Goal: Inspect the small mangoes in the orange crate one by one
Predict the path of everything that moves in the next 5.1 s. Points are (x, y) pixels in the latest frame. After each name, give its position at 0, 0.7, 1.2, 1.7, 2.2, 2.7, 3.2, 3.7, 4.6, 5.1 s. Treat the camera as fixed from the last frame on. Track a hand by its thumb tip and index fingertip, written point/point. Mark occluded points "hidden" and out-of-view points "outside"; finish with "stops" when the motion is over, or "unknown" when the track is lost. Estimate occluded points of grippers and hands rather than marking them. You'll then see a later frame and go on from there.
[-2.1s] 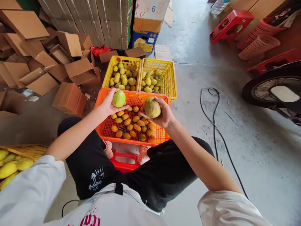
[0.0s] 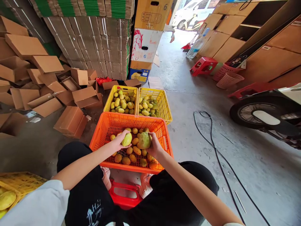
left hand: (129, 132)/(128, 133) (135, 132)/(132, 133) (126, 126)/(125, 127) (134, 126)/(129, 129) (124, 127)/(124, 128) (132, 126)/(128, 128) (127, 127)/(127, 129) (132, 128)/(132, 131) (130, 128)/(130, 132) (131, 129)/(128, 130)
right hand: (145, 131)/(144, 133) (142, 132)/(143, 134) (146, 131)/(143, 133) (141, 130)/(141, 132) (145, 130)/(146, 132) (145, 129)/(144, 132) (144, 132)/(144, 133) (145, 131)/(144, 133) (144, 134)/(141, 134) (138, 134)/(139, 135)

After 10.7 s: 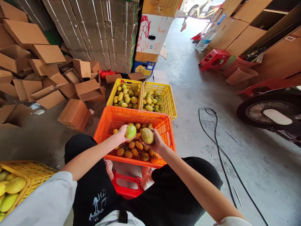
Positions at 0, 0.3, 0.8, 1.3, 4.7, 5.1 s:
left hand: (130, 126)/(132, 125) (131, 124)/(132, 126) (134, 125)/(132, 126) (128, 125)/(133, 125) (138, 126)/(134, 129) (133, 126)/(133, 128)
right hand: (148, 129)/(144, 130) (147, 129)/(145, 130) (142, 130)/(143, 130) (147, 129)/(146, 130) (141, 129)/(143, 130) (145, 129)/(144, 131)

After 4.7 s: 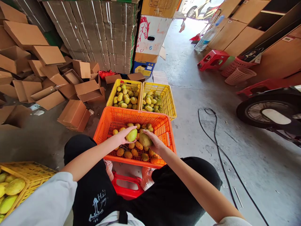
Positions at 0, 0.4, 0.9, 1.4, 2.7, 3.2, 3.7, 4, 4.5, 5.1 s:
left hand: (138, 126)/(134, 129) (133, 126)/(133, 129) (132, 126)/(133, 128) (138, 126)/(134, 127) (133, 127)/(131, 129) (134, 125)/(132, 129) (133, 127)/(132, 129) (131, 126)/(130, 129) (138, 131)/(135, 131) (137, 127)/(132, 128)

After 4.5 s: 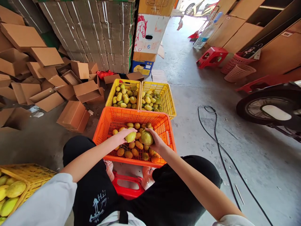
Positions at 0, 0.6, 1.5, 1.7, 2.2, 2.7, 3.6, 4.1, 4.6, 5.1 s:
left hand: (138, 131)/(134, 131) (137, 126)/(132, 128) (130, 124)/(130, 128) (136, 126)/(130, 128) (131, 125)/(129, 128) (136, 128)/(131, 129) (129, 128)/(131, 131) unknown

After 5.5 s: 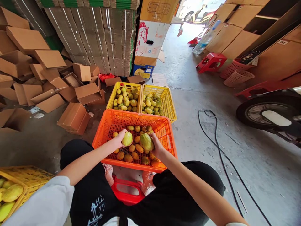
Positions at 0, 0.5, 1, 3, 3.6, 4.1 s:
left hand: (129, 130)/(129, 132) (132, 129)/(130, 132) (133, 128)/(129, 132) (134, 132)/(130, 133) (128, 131)/(129, 133) (129, 129)/(126, 130)

